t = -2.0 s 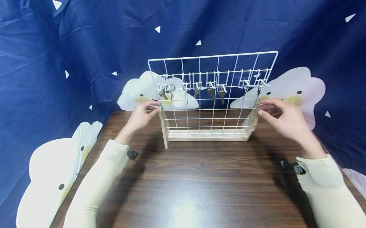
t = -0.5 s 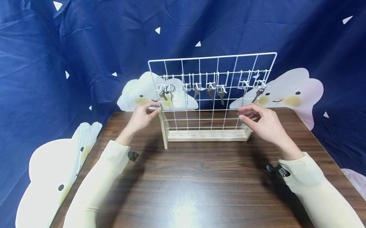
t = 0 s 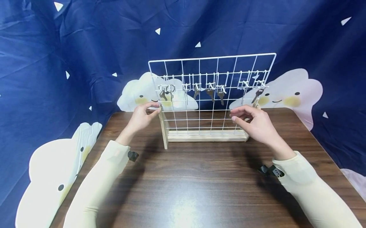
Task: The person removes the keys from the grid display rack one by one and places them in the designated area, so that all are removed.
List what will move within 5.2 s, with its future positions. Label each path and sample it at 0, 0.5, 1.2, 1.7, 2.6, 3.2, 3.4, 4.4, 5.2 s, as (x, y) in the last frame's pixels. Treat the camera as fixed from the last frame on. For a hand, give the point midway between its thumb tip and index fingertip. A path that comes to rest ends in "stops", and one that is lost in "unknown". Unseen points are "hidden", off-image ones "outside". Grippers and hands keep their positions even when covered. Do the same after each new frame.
right hand: (236, 115) (228, 116) (218, 117) (211, 116) (197, 113) (187, 111) (184, 110) (172, 106) (168, 100)

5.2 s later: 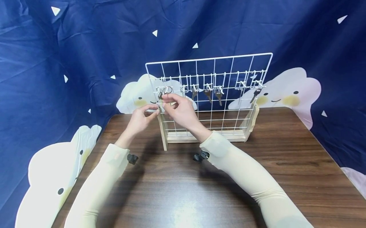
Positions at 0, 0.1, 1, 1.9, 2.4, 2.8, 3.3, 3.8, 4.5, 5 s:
metal key with ring: (160, 95) (160, 95) (159, 96) (158, 99) (158, 101) (158, 101) (158, 104) (163, 113) (169, 123) (172, 129)
right hand: (166, 101) (166, 101) (164, 99) (165, 100) (165, 101) (164, 102) (166, 105) (170, 113) (175, 122) (178, 127)

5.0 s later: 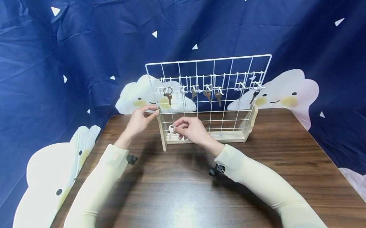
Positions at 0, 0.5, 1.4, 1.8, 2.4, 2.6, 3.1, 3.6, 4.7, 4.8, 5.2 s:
metal key with ring: (171, 130) (173, 137) (174, 145) (174, 149) (175, 153) (176, 155) (177, 157) stops
right hand: (178, 128) (179, 134) (180, 143) (180, 147) (181, 151) (181, 153) (183, 155) (183, 156) (182, 148) (182, 147) (179, 143)

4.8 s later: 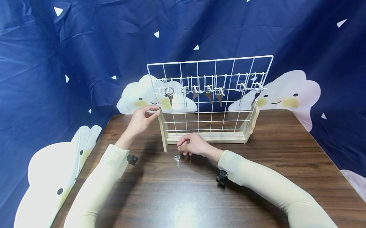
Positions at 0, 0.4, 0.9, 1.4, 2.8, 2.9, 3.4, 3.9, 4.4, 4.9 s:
right hand: (182, 148) (180, 144) (179, 139) (177, 135) (177, 118) (176, 117) (175, 111) (177, 105) (177, 103) (175, 101)

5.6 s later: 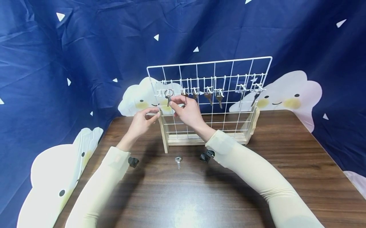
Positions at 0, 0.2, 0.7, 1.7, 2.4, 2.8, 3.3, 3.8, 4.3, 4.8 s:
metal key with ring: (169, 98) (169, 97) (169, 98) (169, 100) (168, 101) (169, 102) (169, 103) (169, 104) (170, 112) (172, 119)
right hand: (174, 102) (173, 101) (173, 101) (174, 102) (174, 103) (175, 104) (176, 106) (176, 107) (176, 112) (178, 117)

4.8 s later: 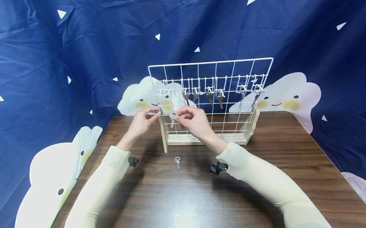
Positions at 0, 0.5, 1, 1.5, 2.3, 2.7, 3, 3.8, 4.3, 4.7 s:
metal key with ring: (173, 118) (175, 124) (178, 132) (180, 139) (183, 150) (184, 155) (185, 159) (185, 161) stops
right hand: (179, 117) (181, 123) (184, 130) (186, 136) (189, 147) (190, 153) (191, 156) (192, 159) (193, 158) (193, 153)

